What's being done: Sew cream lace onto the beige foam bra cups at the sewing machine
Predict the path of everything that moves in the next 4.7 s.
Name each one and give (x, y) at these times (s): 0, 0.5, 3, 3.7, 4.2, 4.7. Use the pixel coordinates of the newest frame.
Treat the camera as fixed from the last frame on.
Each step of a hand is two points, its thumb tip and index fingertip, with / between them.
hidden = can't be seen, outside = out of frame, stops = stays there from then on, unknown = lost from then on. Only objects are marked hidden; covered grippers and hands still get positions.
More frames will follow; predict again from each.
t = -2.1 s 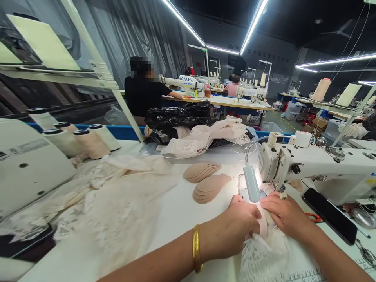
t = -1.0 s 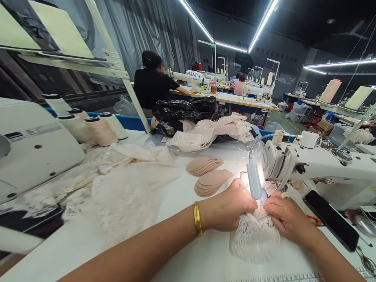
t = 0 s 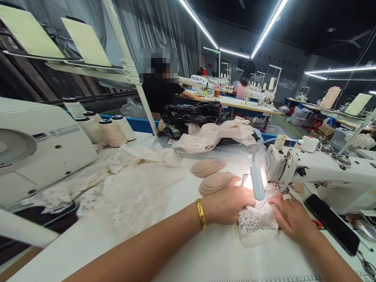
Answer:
beige foam bra cup with cream lace: (257, 213) (255, 202) (252, 197) (250, 192) (248, 185) (249, 185)
left hand: (243, 213)/(249, 215) (243, 234)/(247, 218) (245, 201)/(251, 207) (252, 215)/(246, 224) unknown
right hand: (274, 210)/(268, 206) (274, 207)/(271, 212) (275, 201)/(269, 199) (268, 218)/(265, 225) (269, 211)/(264, 213) unknown

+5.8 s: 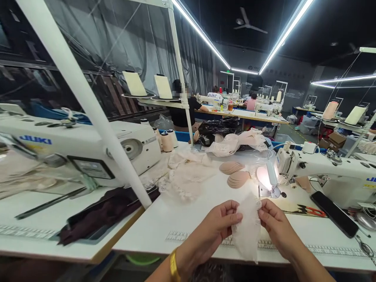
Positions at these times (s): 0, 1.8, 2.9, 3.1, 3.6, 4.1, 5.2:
cream lace piece: (247, 226) (250, 221) (252, 187) (252, 186) (250, 185) (250, 184) (263, 189)
beige foam bra cup: hidden (244, 190) (262, 199) (265, 201) (267, 202) (268, 201) (268, 193)
left hand: (245, 216)/(240, 213) (245, 180)/(242, 183) (255, 210)/(253, 212) (259, 202)/(256, 208) (262, 201)/(260, 208) (264, 200)/(264, 207) (266, 189)/(264, 192)
right hand: (257, 207)/(254, 211) (267, 194)/(263, 204) (271, 203)/(264, 207) (276, 200)/(267, 205) (278, 204)/(268, 209) (278, 205)/(268, 205) (279, 199)/(272, 200)

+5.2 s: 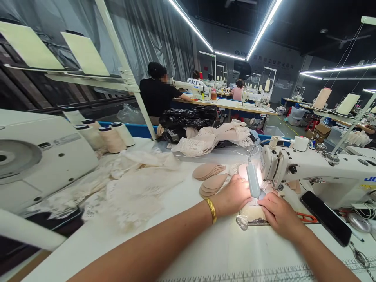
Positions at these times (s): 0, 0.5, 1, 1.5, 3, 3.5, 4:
cream lace piece: (248, 196) (231, 214) (236, 247) (235, 248) (259, 233) (257, 234) (258, 219)
beige foam bra cup: (254, 201) (242, 217) (244, 245) (243, 245) (261, 214) (260, 213) (259, 204)
left hand: (251, 196)/(248, 200) (246, 257)/(251, 250) (227, 227)/(231, 222) (229, 215)/(233, 222) (249, 230)/(242, 233) (248, 230)/(241, 233) (250, 212)/(241, 216)
right hand: (266, 207)/(258, 209) (246, 221)/(250, 204) (257, 253)/(263, 224) (256, 256)/(262, 229) (269, 209)/(260, 213) (273, 210)/(262, 213) (273, 209)/(262, 208)

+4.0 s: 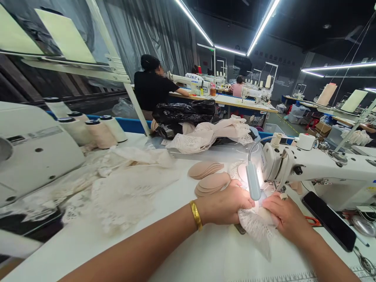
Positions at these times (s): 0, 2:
cream lace piece: (257, 222) (256, 210)
beige foam bra cup: (258, 205) (253, 200)
left hand: (249, 214)/(239, 219) (242, 227)/(249, 225)
right hand: (274, 210)/(261, 210) (268, 218)/(256, 214)

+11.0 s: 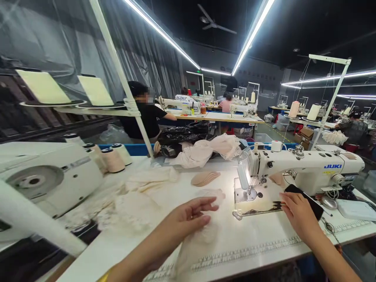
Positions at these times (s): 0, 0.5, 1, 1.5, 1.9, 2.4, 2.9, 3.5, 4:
orange-handled thread snips: (280, 205) (241, 225) (262, 216) (280, 211) (280, 211) (280, 211) (280, 211) (280, 211) hidden
cream lace piece: (175, 197) (214, 253) (219, 227) (234, 235) (220, 236) (219, 233) (238, 239) (231, 198) (213, 200)
cream lace piece: hidden hidden (172, 221) (138, 213) stops
beige foam bra cup: hidden hidden hidden hidden hidden (216, 197) (221, 235) (227, 197) (242, 208)
right hand: (284, 204)/(282, 200) (247, 227)/(247, 228) (265, 218)/(267, 221) (251, 222)/(248, 223) (237, 216)/(239, 220) (235, 213)/(237, 220) (238, 207)/(237, 217) (249, 205)/(245, 207) (253, 207)/(247, 213)

